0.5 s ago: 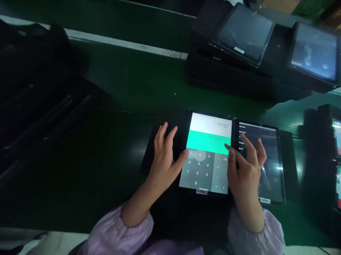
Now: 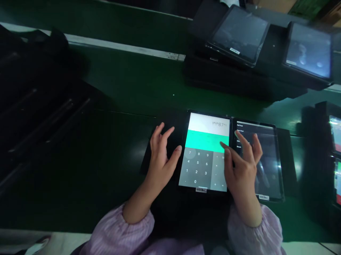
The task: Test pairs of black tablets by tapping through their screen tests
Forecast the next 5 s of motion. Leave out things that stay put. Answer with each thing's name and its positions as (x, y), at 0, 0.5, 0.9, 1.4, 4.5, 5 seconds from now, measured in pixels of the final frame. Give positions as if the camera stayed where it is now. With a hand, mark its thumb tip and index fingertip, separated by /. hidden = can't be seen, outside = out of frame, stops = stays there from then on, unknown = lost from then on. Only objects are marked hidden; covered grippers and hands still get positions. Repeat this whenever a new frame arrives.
left hand: (179, 146)/(175, 129) (180, 129)/(180, 118) (185, 121)/(183, 110) (184, 119)/(181, 107) unknown
right hand: (224, 151)/(218, 146) (255, 141)/(248, 134) (275, 147)/(264, 138) (269, 148)/(257, 140) (310, 190)/(306, 171) (287, 160)/(291, 144)

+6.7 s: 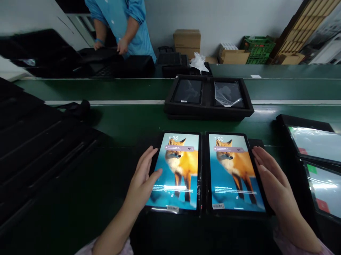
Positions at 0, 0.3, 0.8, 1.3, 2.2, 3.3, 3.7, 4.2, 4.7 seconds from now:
left hand: (159, 165)/(157, 149) (166, 158)/(157, 140) (157, 150)/(152, 137) (165, 195)/(155, 161) (156, 183)/(150, 156) (156, 193)/(155, 158) (153, 191)/(154, 157) (148, 151)/(150, 146) (148, 151)/(150, 146)
right hand: (258, 164)/(255, 148) (257, 170)/(249, 160) (255, 169)/(250, 156) (262, 187)/(250, 183) (252, 206)/(238, 203) (237, 205)/(224, 199) (230, 204)/(220, 203) (257, 173)/(247, 167) (251, 167)/(244, 161)

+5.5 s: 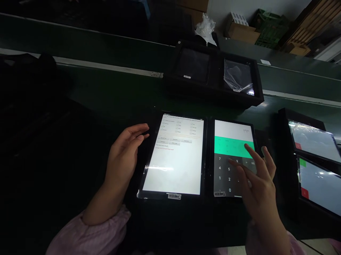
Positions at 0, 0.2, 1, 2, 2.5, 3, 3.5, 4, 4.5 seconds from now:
left hand: (143, 134)/(145, 128) (143, 134)/(145, 128) (144, 134)/(146, 129) (127, 146)/(134, 139) stops
right hand: (235, 170)/(225, 162) (232, 170)/(222, 161) (255, 157)/(246, 151) (196, 182)/(184, 173) (183, 199)/(170, 198) (181, 202)/(167, 198) (162, 198)/(149, 191) (176, 193)/(164, 187) (199, 168)/(196, 156)

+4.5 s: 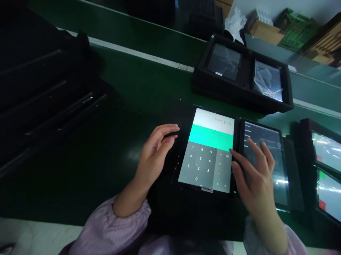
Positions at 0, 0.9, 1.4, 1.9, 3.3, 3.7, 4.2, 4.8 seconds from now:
left hand: (173, 136)/(178, 130) (173, 136)/(179, 130) (173, 137)/(179, 131) (173, 137)/(179, 131) (173, 137)/(180, 132) (179, 140)/(183, 129) (192, 145)/(190, 126) (192, 141)/(188, 124)
right hand: (233, 165)/(228, 153) (232, 156)/(229, 144) (227, 159)/(219, 149) (236, 158)/(229, 155) (233, 152)/(226, 144) (234, 152)/(226, 145) (221, 159)/(211, 150) (232, 152)/(224, 143)

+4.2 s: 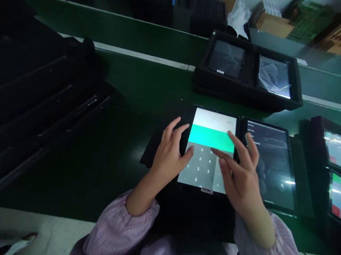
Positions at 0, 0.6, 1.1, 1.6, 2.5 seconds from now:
left hand: (192, 145)/(189, 126) (191, 141)/(187, 124) (176, 126)/(176, 112) (192, 114)/(188, 97) (189, 119)/(185, 97)
right hand: (220, 160)/(211, 150) (233, 153)/(225, 143) (259, 155)/(252, 138) unknown

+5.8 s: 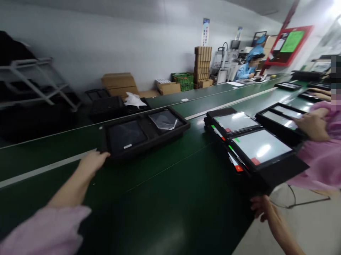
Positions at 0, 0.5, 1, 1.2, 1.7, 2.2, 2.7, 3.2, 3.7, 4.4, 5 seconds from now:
black foam tray holding two tablets: hidden hidden (146, 241) (152, 246) (152, 241) (140, 240) (134, 244) (141, 224) (133, 210) (119, 217) (119, 217)
right hand: (262, 195)/(251, 203) (233, 221)/(222, 231) (184, 200)/(190, 188) (185, 195)/(194, 184) (179, 188)/(187, 177) (179, 182)/(185, 173) (181, 184)/(184, 177) (194, 191)/(198, 187) (187, 186)/(187, 185) (188, 171)/(197, 163) (181, 218)/(176, 228)

